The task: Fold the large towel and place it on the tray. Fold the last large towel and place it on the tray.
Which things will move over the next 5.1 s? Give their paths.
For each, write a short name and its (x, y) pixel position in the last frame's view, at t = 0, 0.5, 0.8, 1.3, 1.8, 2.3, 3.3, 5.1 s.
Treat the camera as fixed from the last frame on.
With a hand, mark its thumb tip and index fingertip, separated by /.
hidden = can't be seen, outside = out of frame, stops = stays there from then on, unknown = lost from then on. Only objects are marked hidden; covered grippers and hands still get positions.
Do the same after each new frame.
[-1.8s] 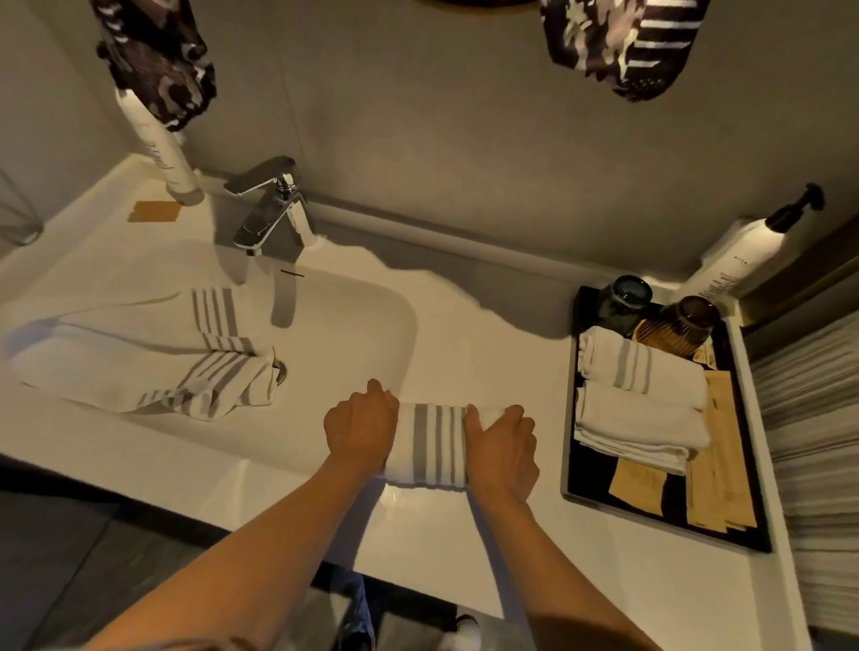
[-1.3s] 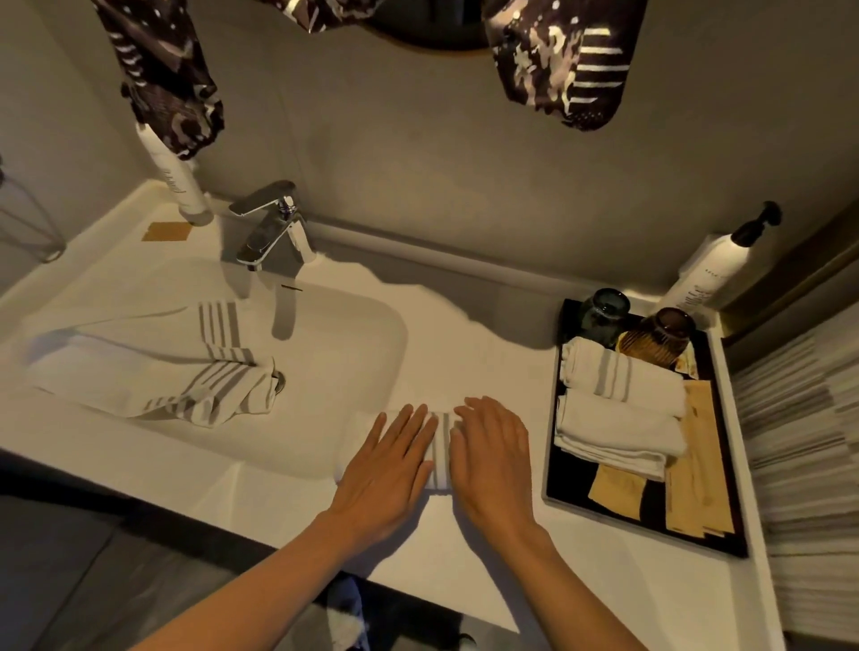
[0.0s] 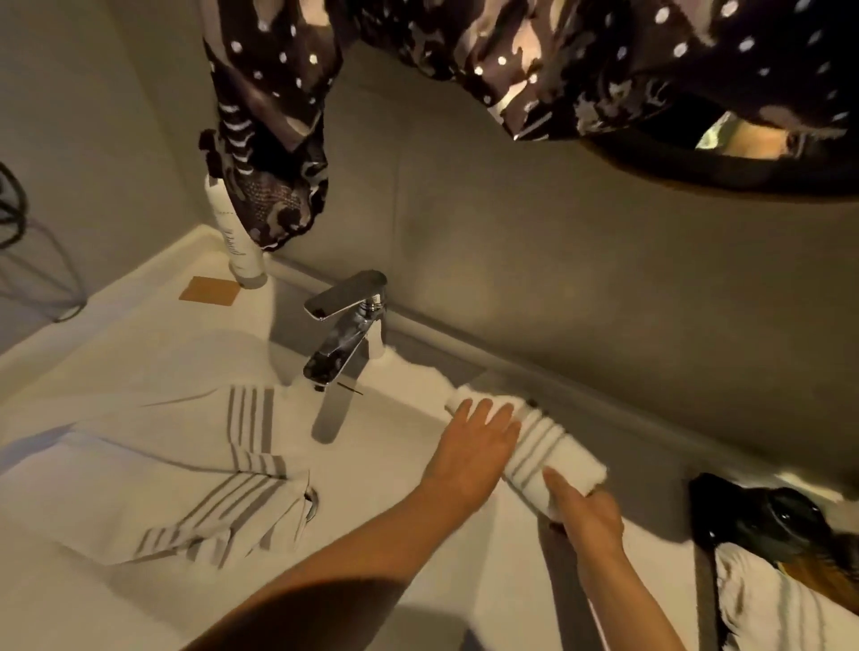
white towel with grey stripes: (529, 448) (442, 367) stops
white towel with grey stripes: (154, 477) (154, 477) (154, 477) (154, 477) (178, 472) (153, 495) outside outside
left hand: (483, 469)/(504, 434) (416, 396)/(437, 344) (410, 439)/(426, 400) (139, 533)/(162, 501) (140, 415)/(132, 387) (99, 442)/(128, 441) unknown
right hand: (541, 474)/(559, 477) (473, 374)/(515, 389) (483, 401)/(510, 398) (297, 462)/(299, 466) (247, 443)/(281, 445) (251, 514)/(271, 537) outside outside

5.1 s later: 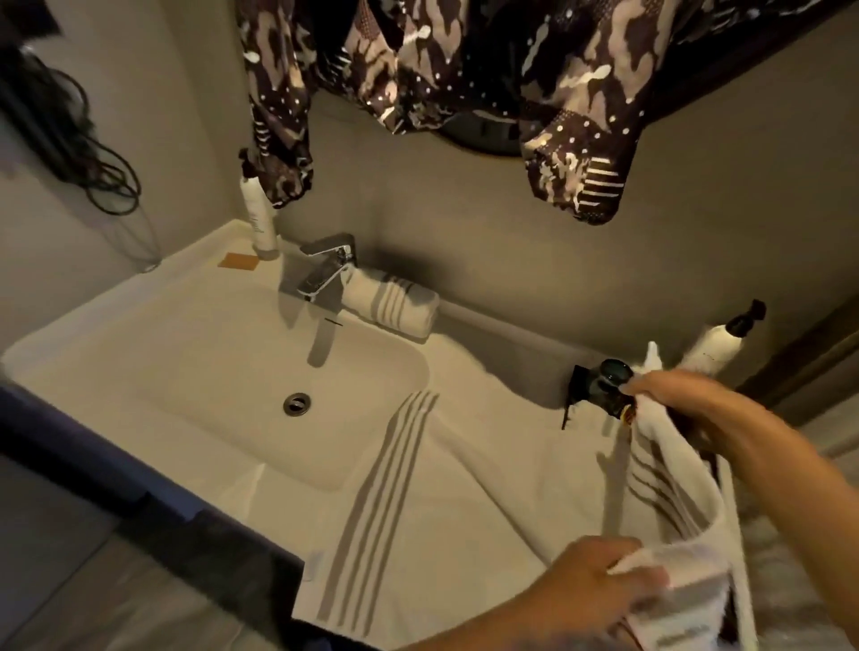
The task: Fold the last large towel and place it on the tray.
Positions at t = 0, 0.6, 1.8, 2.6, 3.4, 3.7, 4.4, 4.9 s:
white towel with grey stripes: (497, 530) (392, 546) (491, 515) (465, 528) (437, 546) (461, 519) (499, 534) (449, 517)
left hand: (637, 564)/(631, 589) (309, 570)/(287, 594) (466, 576)/(457, 570) (438, 645)/(459, 634) (346, 496)/(349, 491) (376, 422)/(375, 396) (436, 548)/(449, 508) (406, 446)/(426, 470)
right hand: (624, 393)/(639, 401) (418, 440)/(413, 451) (602, 528)/(606, 571) outside/(499, 646) (567, 591)/(561, 582) (591, 493)/(605, 484) (597, 540)/(599, 541) (460, 439)/(455, 455)

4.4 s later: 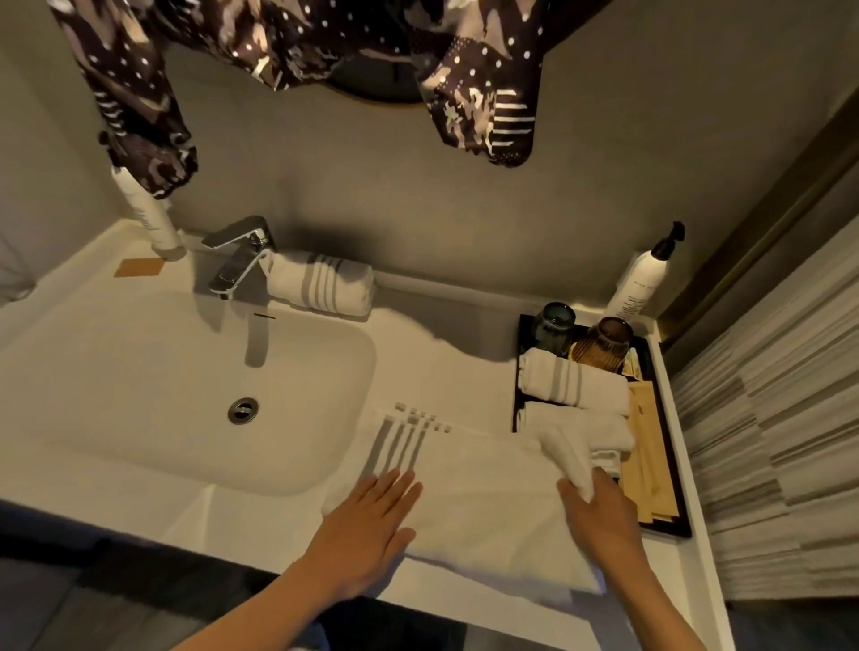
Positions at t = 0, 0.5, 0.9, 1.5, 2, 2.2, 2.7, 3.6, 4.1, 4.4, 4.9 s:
white towel with grey stripes: (470, 499) (418, 496) (406, 469) (414, 472) (405, 527) (405, 543) (413, 493) (411, 387) (417, 300) (415, 296) (421, 309)
left hand: (412, 527)/(419, 484) (362, 433)/(388, 452) (363, 475)/(360, 444) (384, 492)/(392, 455) (325, 650)/(380, 564) (349, 589)/(375, 553) (386, 462)/(365, 461) (377, 405)/(356, 378) (400, 338)/(407, 295) (412, 323)/(412, 293) (404, 344)/(396, 315)
right hand: (562, 481)/(564, 482) (413, 417)/(412, 433) (399, 504)/(397, 491) (401, 524)/(400, 485) (439, 637)/(416, 582) (433, 633)/(427, 568) (441, 482)/(456, 482) (445, 375)/(461, 390) (447, 292)/(470, 319) (445, 272)/(479, 299) (441, 334)/(456, 309)

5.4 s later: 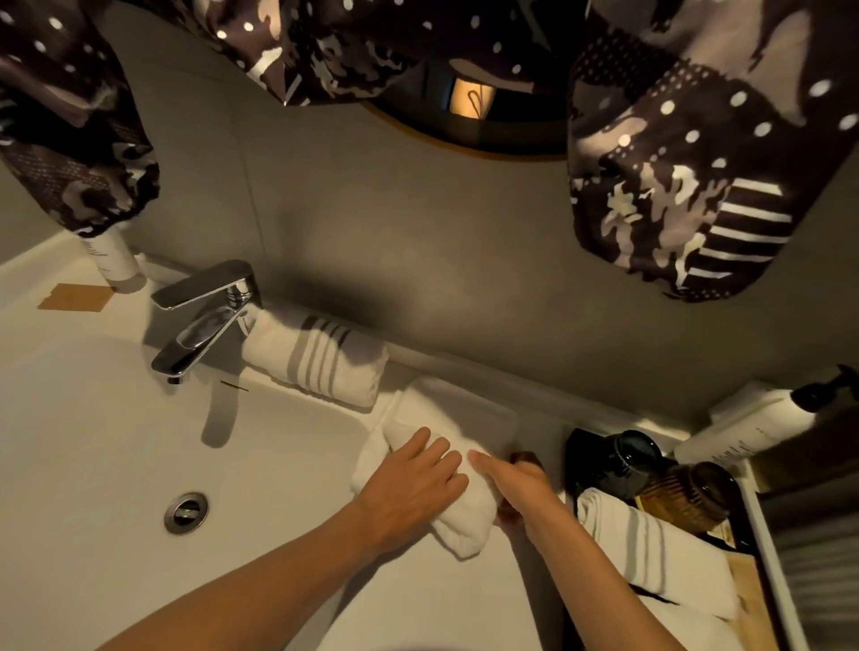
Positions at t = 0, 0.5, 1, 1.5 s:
white towel with grey stripes: (443, 456) (458, 439) (441, 454) (442, 422)
left hand: (426, 509)/(442, 488) (421, 496)/(446, 454) (438, 497)/(446, 465) (451, 476)/(448, 427)
right hand: (475, 457)/(487, 471) (492, 445)/(502, 424) (478, 506)/(463, 447) (476, 474)/(472, 432)

